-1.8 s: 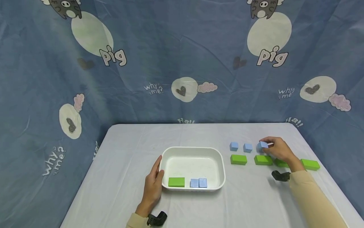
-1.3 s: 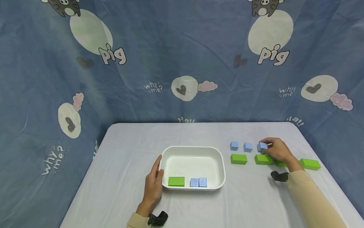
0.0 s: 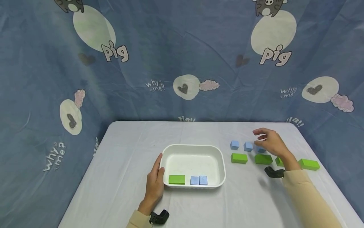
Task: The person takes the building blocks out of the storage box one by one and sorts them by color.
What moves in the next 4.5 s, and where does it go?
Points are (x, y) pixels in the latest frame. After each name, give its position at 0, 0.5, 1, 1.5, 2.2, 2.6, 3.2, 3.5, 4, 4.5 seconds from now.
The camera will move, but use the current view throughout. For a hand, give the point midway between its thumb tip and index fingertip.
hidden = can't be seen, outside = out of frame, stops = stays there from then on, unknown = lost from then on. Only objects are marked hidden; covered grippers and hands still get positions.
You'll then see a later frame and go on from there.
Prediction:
right hand: (248, 137) (236, 136) (221, 135) (209, 137) (197, 141) (191, 147) (184, 158) (186, 167) (190, 179) (194, 183)

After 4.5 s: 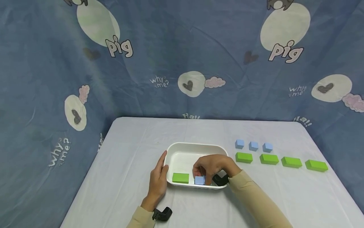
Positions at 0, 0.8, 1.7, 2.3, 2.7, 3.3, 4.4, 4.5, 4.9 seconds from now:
light blue cube: (206, 179) (204, 177) (201, 172) (202, 157) (216, 147) (240, 137) (269, 135) (270, 135) (279, 139)
right hand: (198, 181) (196, 176) (199, 173) (196, 159) (209, 147) (233, 137) (260, 135) (262, 135) (270, 138)

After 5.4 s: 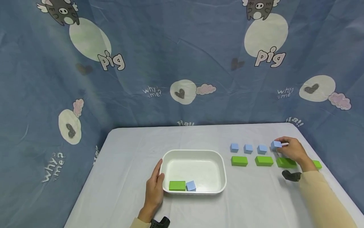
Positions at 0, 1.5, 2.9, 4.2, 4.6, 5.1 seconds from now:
right hand: (269, 145) (261, 135) (217, 136) (184, 153) (181, 157) (179, 161)

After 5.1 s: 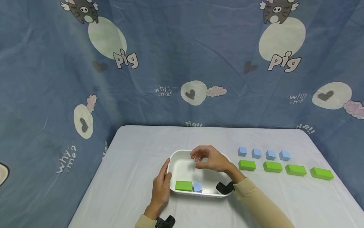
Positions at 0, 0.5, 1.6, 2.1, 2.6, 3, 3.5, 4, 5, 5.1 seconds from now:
light blue cube: (197, 187) (197, 187) (197, 187) (200, 187) (201, 187) (199, 186) (198, 173) (212, 156) (245, 149) (248, 149)
right hand: (187, 161) (187, 168) (193, 186) (195, 188) (195, 188) (193, 188) (192, 174) (204, 158) (237, 151) (240, 151)

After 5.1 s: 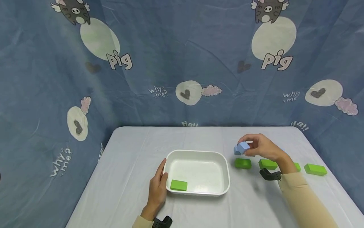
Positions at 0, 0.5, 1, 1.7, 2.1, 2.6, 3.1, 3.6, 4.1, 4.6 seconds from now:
light blue cube: (243, 148) (265, 143) (285, 143) (299, 149) (296, 155) stops
right hand: (235, 149) (256, 145) (276, 145) (290, 151) (288, 155) (288, 156) (290, 149) (273, 136) (251, 131) (234, 129)

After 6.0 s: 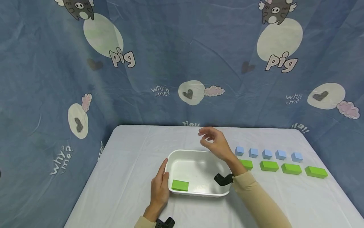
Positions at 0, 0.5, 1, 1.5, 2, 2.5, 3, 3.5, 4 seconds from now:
green rectangular block: (180, 186) (180, 186) (180, 186) (180, 186) (180, 186) (180, 185) (180, 182) (182, 181) (181, 178)
right hand: (194, 135) (187, 141) (180, 151) (177, 161) (177, 178) (177, 183) (179, 181) (180, 180) (179, 176)

